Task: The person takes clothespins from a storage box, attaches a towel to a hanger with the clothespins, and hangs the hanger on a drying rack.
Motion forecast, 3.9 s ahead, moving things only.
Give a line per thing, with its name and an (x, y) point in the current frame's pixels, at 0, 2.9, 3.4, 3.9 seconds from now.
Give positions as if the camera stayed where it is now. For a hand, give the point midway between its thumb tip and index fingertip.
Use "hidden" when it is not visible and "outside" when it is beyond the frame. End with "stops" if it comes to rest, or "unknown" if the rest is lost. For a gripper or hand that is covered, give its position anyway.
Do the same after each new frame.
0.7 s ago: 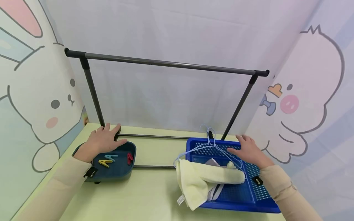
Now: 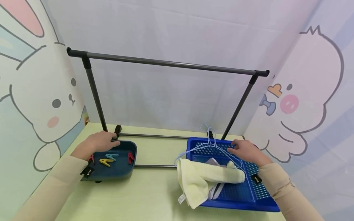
right hand: (230, 150) (218, 152) stops

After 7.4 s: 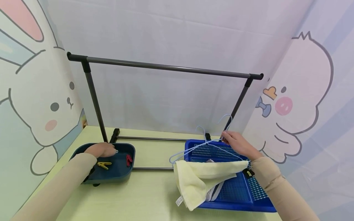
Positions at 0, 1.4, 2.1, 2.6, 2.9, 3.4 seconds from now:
light blue wire hanger: (220, 141) (228, 131) (238, 124) (243, 119) (244, 118) hidden
pale yellow towel: (204, 176) (210, 171) (217, 163) (222, 158) (222, 156) hidden
teal clothespin: (116, 151) (123, 139) (134, 133) (144, 132) (151, 130) hidden
left hand: (112, 152) (123, 144) (136, 136) (145, 131) (151, 128) unknown
right hand: (224, 138) (233, 128) (241, 120) (246, 116) (248, 113) unknown

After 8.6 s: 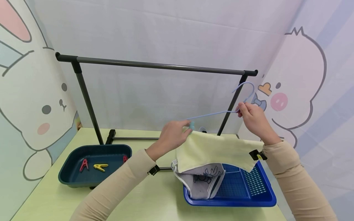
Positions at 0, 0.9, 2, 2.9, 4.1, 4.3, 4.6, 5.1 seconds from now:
light blue wire hanger: (238, 112) (241, 107) (241, 107) (240, 108) (239, 108) (239, 108) (236, 106) (232, 104)
pale yellow towel: (218, 151) (218, 145) (219, 143) (218, 143) (218, 143) (217, 143) (213, 142) (209, 138)
teal clothespin: (192, 126) (194, 120) (195, 116) (194, 116) (193, 117) (192, 116) (188, 116) (184, 112)
yellow clothespin: (100, 167) (100, 167) (100, 167) (100, 167) (100, 167) (102, 166) (106, 162) (118, 152)
left hand: (192, 128) (167, 123) (121, 154) (101, 167) (104, 170) (106, 167) (110, 160) (123, 153)
right hand: (241, 108) (245, 104) (241, 107) (240, 108) (239, 108) (238, 107) (235, 105) (231, 103)

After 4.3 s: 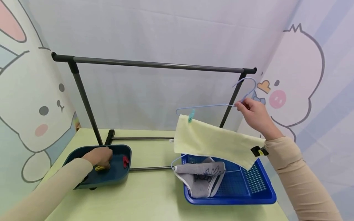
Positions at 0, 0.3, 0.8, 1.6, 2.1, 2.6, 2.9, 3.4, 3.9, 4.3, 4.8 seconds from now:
light blue wire hanger: (238, 106) (235, 104) (231, 103) (221, 108) (219, 108) (217, 110) (215, 111) (213, 111) (213, 108) (211, 107) (208, 109)
pale yellow towel: (217, 142) (213, 141) (209, 137) (201, 140) (198, 141) (197, 144) (197, 145) (197, 150) (194, 150) (193, 150) (189, 152)
teal clothespin: (191, 115) (188, 115) (183, 111) (175, 115) (173, 114) (172, 116) (170, 117) (168, 119) (166, 115) (165, 113) (162, 115)
yellow clothespin: (101, 168) (105, 163) (118, 153) (144, 138) (160, 132) (175, 134) (187, 136) (200, 141) (207, 137) (208, 137) (213, 139)
left hand: (106, 168) (110, 161) (122, 154) (147, 139) (160, 137) (175, 139) (188, 139) (202, 141) (208, 137) (210, 136) (214, 137)
right hand: (238, 105) (235, 104) (230, 102) (221, 106) (219, 105) (218, 107) (215, 110) (213, 109) (214, 105) (212, 104) (208, 106)

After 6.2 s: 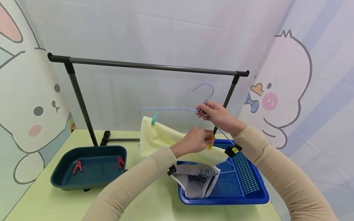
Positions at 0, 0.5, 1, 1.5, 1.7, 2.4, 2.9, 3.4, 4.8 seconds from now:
light blue wire hanger: (199, 110) (199, 109) (198, 111) (199, 111) (199, 111) (201, 110) (199, 112) (199, 111) (185, 96)
pale yellow towel: (176, 139) (177, 139) (177, 140) (177, 139) (177, 138) (185, 150) (184, 146) (184, 146) (177, 137)
yellow clothespin: (211, 144) (212, 146) (212, 144) (213, 142) (213, 141) (213, 142) (212, 142) (212, 142) (204, 125)
left hand: (216, 143) (216, 145) (217, 145) (217, 145) (216, 146) (202, 134) (182, 110) (178, 111) (162, 97)
right hand: (199, 108) (199, 108) (199, 108) (199, 108) (199, 108) (201, 108) (199, 109) (199, 109) (207, 110)

